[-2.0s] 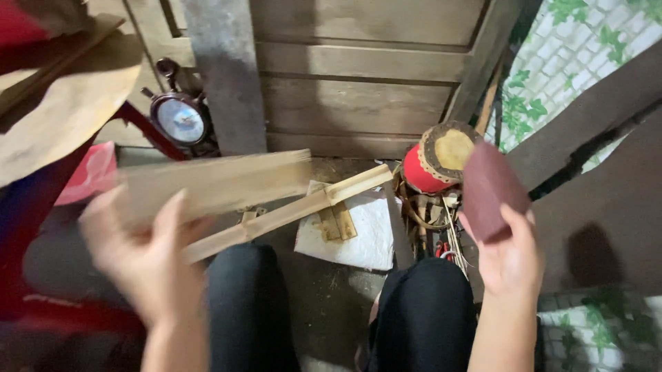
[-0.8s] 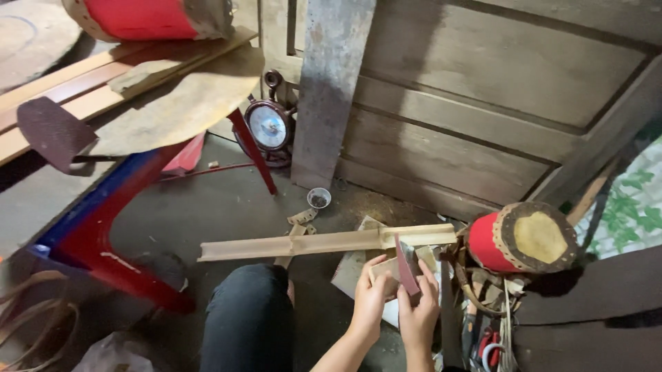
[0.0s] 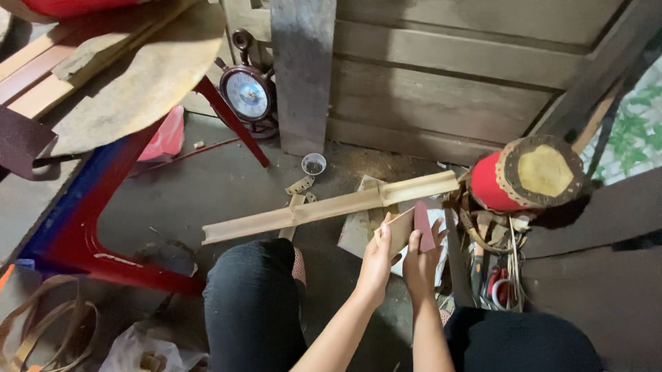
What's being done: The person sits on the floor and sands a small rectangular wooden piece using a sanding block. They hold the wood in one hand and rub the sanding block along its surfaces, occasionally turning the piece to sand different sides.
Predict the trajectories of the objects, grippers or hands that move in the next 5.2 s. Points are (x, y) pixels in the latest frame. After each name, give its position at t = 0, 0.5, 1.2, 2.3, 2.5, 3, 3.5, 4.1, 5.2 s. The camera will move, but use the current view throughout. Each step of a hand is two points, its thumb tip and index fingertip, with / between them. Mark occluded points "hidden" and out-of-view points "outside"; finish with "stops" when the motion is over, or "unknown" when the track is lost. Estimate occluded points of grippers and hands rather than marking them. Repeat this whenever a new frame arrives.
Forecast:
small rectangular wooden piece: (399, 230) (388, 225) (383, 231) (401, 232) (404, 221) (404, 224) (407, 230) (406, 222) (403, 229)
maroon sandpaper piece: (423, 226) (396, 233) (413, 239) (417, 227) (396, 229) (400, 226) (434, 224) (412, 229) (419, 224)
left hand: (386, 226)/(389, 212) (385, 227)/(379, 215) (377, 226)/(385, 218) (376, 224)/(390, 225) (384, 221)/(395, 222) (379, 214)/(391, 217) (391, 216)/(400, 223) (384, 213)/(392, 220) (386, 211)/(390, 222)
right hand: (418, 232)/(434, 217) (397, 232)/(393, 237) (407, 250)/(418, 224) (403, 225)/(398, 222) (406, 231)/(398, 246) (409, 227)/(401, 236) (426, 226)/(417, 229) (408, 227)/(406, 203) (410, 220)/(409, 198)

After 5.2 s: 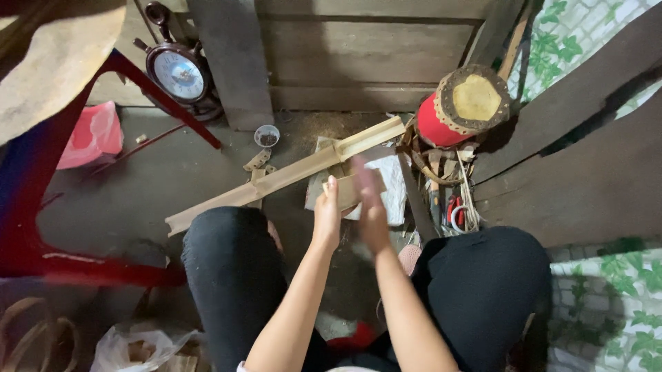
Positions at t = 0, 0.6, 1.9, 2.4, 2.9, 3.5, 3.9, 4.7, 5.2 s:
small rectangular wooden piece: (354, 189) (363, 181) (330, 200) (310, 196) (315, 194) (321, 191) (321, 187) (329, 200) (320, 189)
maroon sandpaper piece: (365, 181) (404, 192) (365, 197) (339, 199) (344, 201) (359, 196) (393, 186) (372, 186) (393, 183)
left hand: (332, 175)/(343, 185) (314, 168)/(335, 177) (337, 184)/(331, 182) (320, 176)/(316, 177) (325, 179)/(322, 168) (333, 182)/(334, 171) (317, 179)/(323, 166) (348, 192)/(337, 176) (335, 180)/(325, 167)
right hand: (354, 178)/(352, 157) (407, 174)/(406, 167) (361, 190)/(372, 178) (349, 190)/(352, 188) (357, 194)/(351, 209) (361, 196)/(362, 180) (405, 186)/(400, 186) (365, 185)/(361, 200) (394, 187)/(388, 198)

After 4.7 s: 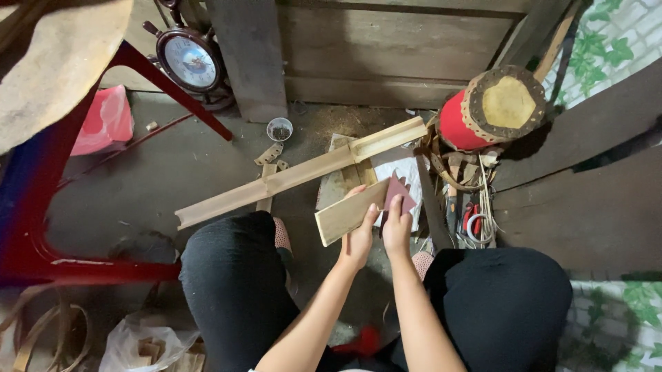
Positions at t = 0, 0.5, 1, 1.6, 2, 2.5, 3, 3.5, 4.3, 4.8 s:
small rectangular wooden piece: (353, 211) (343, 198) (338, 196) (344, 200) (380, 223) (373, 222) (372, 216) (351, 199) (366, 217) (369, 215)
maroon sandpaper piece: (398, 195) (420, 191) (397, 194) (410, 192) (414, 201) (402, 207) (412, 200) (427, 199) (403, 198) (400, 202)
left hand: (373, 204)/(363, 185) (361, 190)/(349, 173) (354, 187)/(341, 171) (350, 185)/(345, 168) (395, 217)/(389, 202) (384, 216)/(384, 202) (391, 216)/(387, 196) (364, 197)/(356, 179) (385, 212)/(379, 195) (391, 218)/(390, 206)
right hand: (391, 195)/(384, 208) (421, 196)/(412, 206) (391, 200)/(399, 180) (403, 197)/(398, 210) (409, 191)/(390, 209) (395, 210)/(385, 225) (406, 201)/(397, 217) (434, 198)/(427, 210) (387, 197)/(380, 220) (391, 210)/(382, 218)

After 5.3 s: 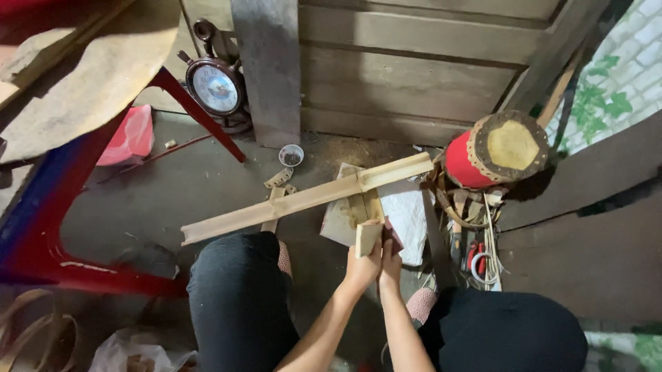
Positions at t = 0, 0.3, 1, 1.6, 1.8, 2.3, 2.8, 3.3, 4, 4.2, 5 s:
small rectangular wooden piece: (368, 238) (376, 240) (386, 250) (365, 237) (382, 250) (367, 238) (357, 237) (378, 246) (384, 248) (373, 241) (354, 226)
maroon sandpaper piece: (394, 241) (399, 236) (411, 233) (390, 245) (411, 239) (408, 239) (391, 243) (413, 234) (415, 234) (400, 238) (410, 225)
left hand: (381, 232)/(384, 226) (390, 242)/(386, 242) (395, 257)/(397, 239) (383, 239)/(378, 245) (401, 246)/(398, 246) (375, 246)/(380, 223) (375, 241)/(373, 220) (390, 247)/(391, 229) (405, 246)/(400, 240) (392, 236)/(391, 238) (367, 224)/(364, 207)
right hand: (386, 239)/(380, 248) (399, 232)/(387, 246) (411, 236)/(397, 253) (387, 246)/(377, 251) (406, 240)/(395, 246) (399, 235)/(387, 251) (389, 241)/(373, 250) (409, 237)/(395, 244) (408, 236)/(397, 247) (390, 239)/(379, 255) (404, 229)/(396, 247)

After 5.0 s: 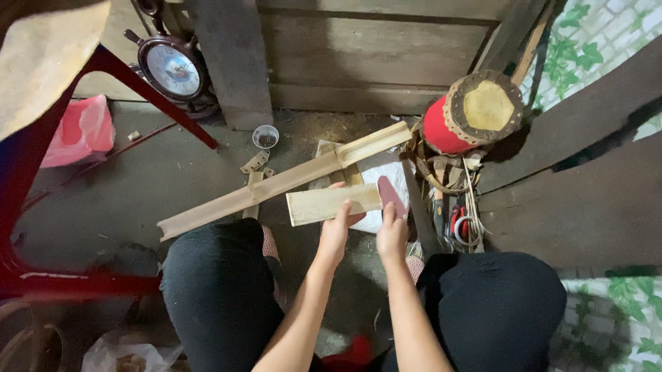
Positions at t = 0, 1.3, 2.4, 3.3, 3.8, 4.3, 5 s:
maroon sandpaper piece: (391, 196) (379, 201) (380, 203) (405, 199) (383, 201) (368, 217) (380, 209)
left hand: (347, 200)/(342, 183) (354, 208)/(348, 193) (360, 209)/(354, 194) (349, 198)/(341, 180) (351, 201)/(346, 184) (359, 210)/(357, 216) (357, 213)/(357, 200)
right hand: (385, 201)/(379, 220) (350, 205)/(349, 201) (378, 207)/(365, 227) (407, 198)/(405, 203) (376, 210)/(370, 221) (367, 214)/(361, 224) (371, 198)/(367, 219)

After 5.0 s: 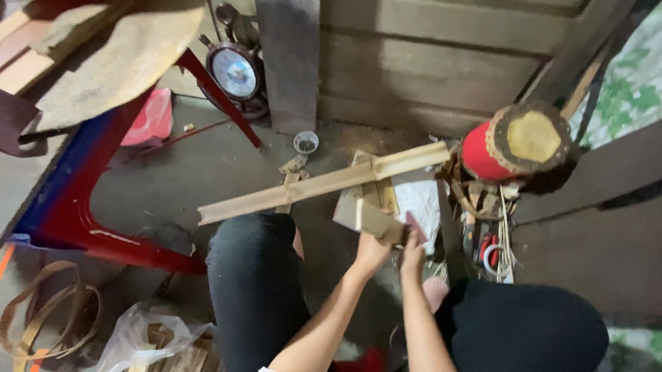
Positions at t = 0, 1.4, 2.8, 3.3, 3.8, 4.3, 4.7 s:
small rectangular wooden piece: (379, 223) (360, 201) (377, 230) (387, 226) (360, 223) (367, 216) (382, 228)
maroon sandpaper piece: (415, 227) (443, 219) (436, 239) (472, 239) (410, 230) (419, 220) (434, 221)
left hand: (392, 227)/(393, 215) (376, 194)/(369, 180) (393, 227)/(381, 211) (399, 226)/(391, 210) (372, 222)/(361, 225) (366, 222)/(364, 210) (375, 225)/(384, 220)
right hand: (408, 214)/(399, 235) (453, 218)/(449, 224) (435, 239)/(434, 236) (474, 240)/(467, 247) (407, 231)/(409, 250) (419, 222)/(415, 239) (442, 222)/(431, 237)

